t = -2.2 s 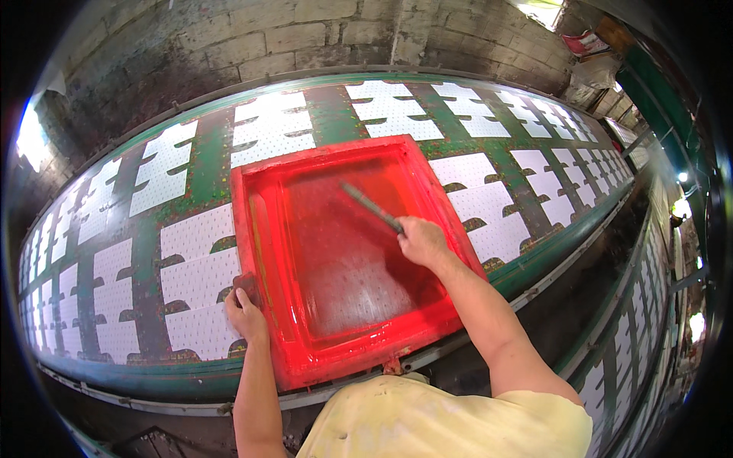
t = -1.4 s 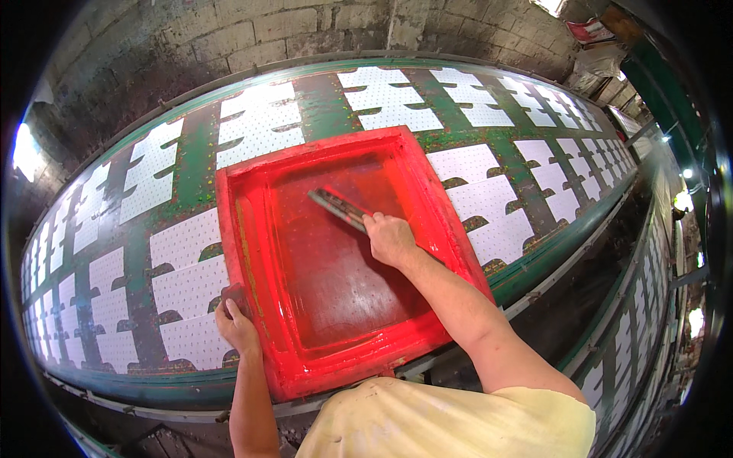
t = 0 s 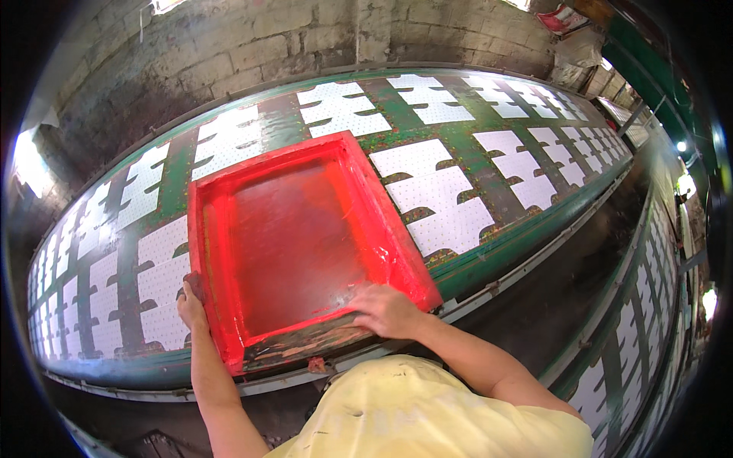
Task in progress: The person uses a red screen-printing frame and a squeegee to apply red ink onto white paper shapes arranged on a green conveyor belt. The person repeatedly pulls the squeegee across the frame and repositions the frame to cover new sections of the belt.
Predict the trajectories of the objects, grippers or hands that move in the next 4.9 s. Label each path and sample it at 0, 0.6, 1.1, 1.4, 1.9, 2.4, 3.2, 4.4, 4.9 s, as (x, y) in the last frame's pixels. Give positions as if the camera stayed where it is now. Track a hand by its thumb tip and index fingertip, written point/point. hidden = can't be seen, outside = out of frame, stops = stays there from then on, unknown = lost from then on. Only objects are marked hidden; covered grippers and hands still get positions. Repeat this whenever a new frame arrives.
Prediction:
red screen-printing frame: (300, 245) (296, 247) (305, 240) (339, 221) (414, 200) (434, 195) (428, 204) (430, 212) (422, 209)
ink-stained squeegee: (326, 334) (327, 343) (332, 342) (372, 320) (458, 286) (476, 275) (480, 261) (435, 195) (405, 142)
left hand: (184, 280)/(193, 295) (181, 286)/(197, 292) (178, 289)/(192, 284) (200, 274)/(213, 269) (288, 255)/(298, 251) (324, 241)/(334, 248) (334, 236)/(338, 256) (339, 241)/(330, 244) (334, 251)/(329, 257)
right hand: (359, 322)/(355, 306) (409, 269)/(418, 251) (414, 260)/(423, 242) (445, 239)/(452, 224) (500, 224)/(501, 212) (514, 218)/(515, 205) (489, 263)/(479, 259) (440, 196)/(428, 192) (408, 141)/(400, 140)

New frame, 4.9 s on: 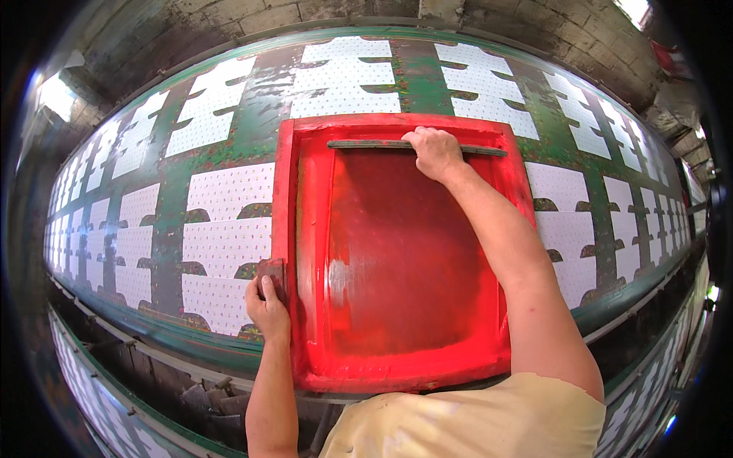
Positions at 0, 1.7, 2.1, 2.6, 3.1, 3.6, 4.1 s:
red screen-printing frame: (403, 250) (414, 248) (415, 235) (426, 251) (417, 247) (433, 249) (503, 238)
ink-stained squeegee: (417, 147) (427, 350) (422, 361) (413, 351) (411, 361) (419, 369) (496, 344)
left hand: (264, 277)/(265, 277) (265, 251)/(250, 245) (265, 248)/(255, 243) (255, 253)/(251, 258) (253, 255)/(262, 275) (243, 260)/(261, 252) (325, 251)/(335, 244)
right hand: (421, 146)/(410, 142) (421, 356)/(413, 346) (403, 380)/(410, 354) (520, 311)/(533, 292) (510, 296)/(526, 278) (524, 297)/(537, 275) (571, 276)/(577, 261)

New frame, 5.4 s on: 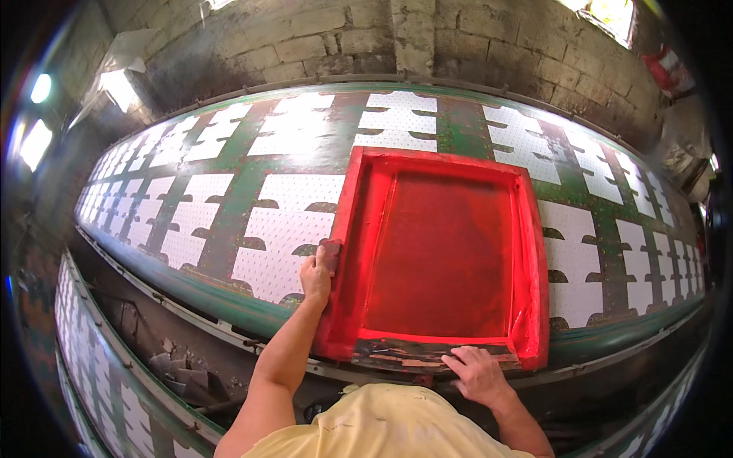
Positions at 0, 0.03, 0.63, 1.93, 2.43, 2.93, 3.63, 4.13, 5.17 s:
red screen-printing frame: (440, 256) (438, 255) (424, 258) (434, 256) (433, 259) (436, 263) (441, 266) (439, 260) (447, 260)
ink-stained squeegee: (438, 355) (437, 355) (444, 351) (454, 175) (465, 177) (461, 213) (443, 340) (438, 355) (435, 358)
left hand: (319, 247)/(326, 266) (321, 247)/(328, 266) (337, 246)/(328, 245) (311, 263)/(310, 260) (309, 263)/(309, 263) (311, 253)/(314, 256) (324, 243)/(322, 244) (314, 243)/(313, 248) (306, 246)/(317, 252)
right hand: (455, 376)/(452, 357) (453, 372)/(448, 357) (452, 354)/(438, 345) (459, 175)/(447, 169) (469, 178)/(459, 173) (464, 217)/(456, 214) (447, 342)/(437, 333) (439, 371)/(434, 354) (529, 316)/(539, 305)

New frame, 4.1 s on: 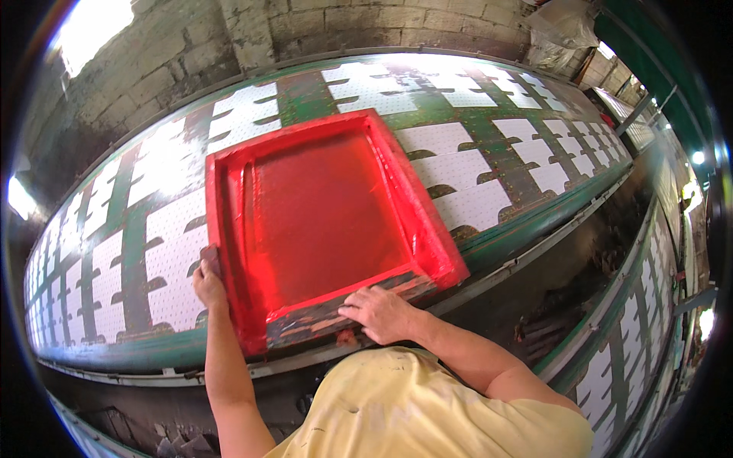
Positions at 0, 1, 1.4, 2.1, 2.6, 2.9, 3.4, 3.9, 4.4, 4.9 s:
red screen-printing frame: (323, 226) (323, 221) (335, 212) (429, 173) (453, 176) (458, 173) (450, 180) (454, 180) (454, 185) (443, 186)
ink-stained squeegee: (350, 310) (354, 315) (364, 299) (468, 258) (490, 254) (495, 248) (497, 236) (503, 244) (466, 192) (428, 127)
left hand: (203, 260)/(207, 265) (197, 264)/(211, 267) (192, 258)/(206, 254) (303, 226)/(313, 224) (345, 217)/(354, 216) (352, 212)/(362, 226) (359, 213)/(359, 230) (380, 206)/(357, 210) (373, 213)/(356, 214) (366, 221)/(351, 224)
right hand: (362, 326)/(346, 312) (432, 238)/(439, 225) (440, 224)/(446, 211) (510, 202)/(511, 191) (524, 200)/(523, 188) (527, 201)/(527, 186) (508, 241)/(497, 237) (507, 245)/(494, 241) (468, 193)/(457, 188) (429, 126)/(418, 125)

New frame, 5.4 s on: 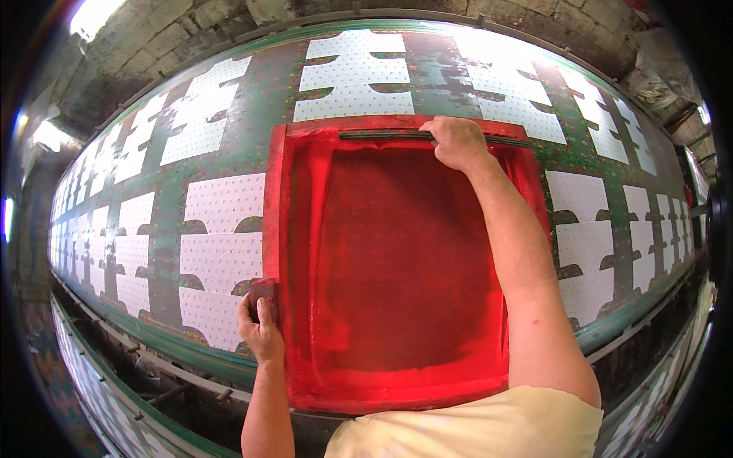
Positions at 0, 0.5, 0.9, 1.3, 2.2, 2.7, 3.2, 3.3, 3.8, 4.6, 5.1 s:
red screen-printing frame: (407, 259) (408, 261) (414, 273) (415, 272) (422, 257) (419, 264) (447, 264) (462, 260) (553, 251) (583, 250) (575, 248)
ink-stained squeegee: (435, 137) (434, 181) (435, 291) (429, 365) (413, 371) (418, 384) (434, 385) (449, 380) (544, 355) (574, 344) (585, 343)
left hand: (259, 299)/(256, 293) (259, 288)/(257, 283) (265, 276)/(263, 271) (269, 268)/(266, 264) (249, 263)/(249, 268) (245, 276)/(260, 286) (236, 275)/(254, 263) (244, 273)/(260, 261) (388, 282)/(399, 278) (464, 282)/(470, 275) (484, 272)/(472, 284)
right hand: (442, 138)/(424, 133) (439, 186)/(426, 182) (439, 298)/(423, 289) (431, 368)/(418, 359) (521, 331)/(544, 307) (524, 317)/(542, 298) (547, 315)/(559, 296) (557, 309)/(567, 292) (604, 290)/(609, 277) (618, 288)/(625, 274) (599, 346)/(596, 338)

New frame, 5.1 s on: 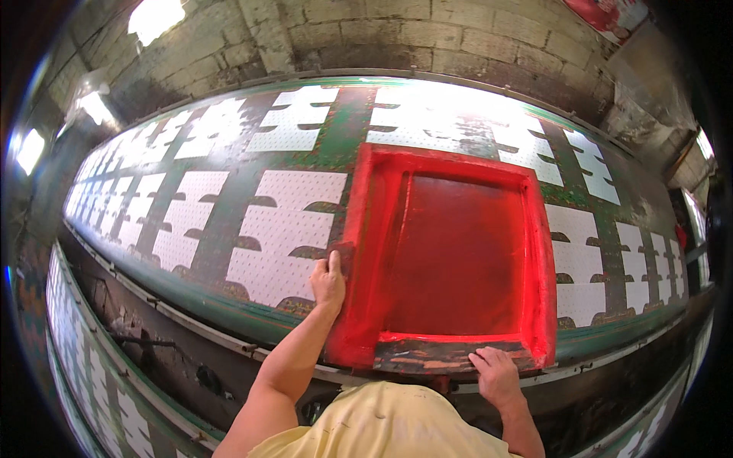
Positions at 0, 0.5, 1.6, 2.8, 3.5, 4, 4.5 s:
ink-stained squeegee: (456, 357) (465, 346) (465, 207) (470, 212) (460, 337) (456, 355) (444, 354)
left hand: (334, 253)/(335, 269) (350, 253)/(338, 250) (333, 260)/(324, 256) (329, 255)/(320, 254) (338, 245)/(326, 242) (326, 242)/(316, 244) (314, 242)/(311, 258)
right hand: (479, 368)/(473, 355) (474, 350)/(456, 341) (462, 206)/(454, 201) (467, 214)/(462, 213) (458, 341)/(447, 333) (451, 375)/(445, 356) (535, 319)/(549, 303)

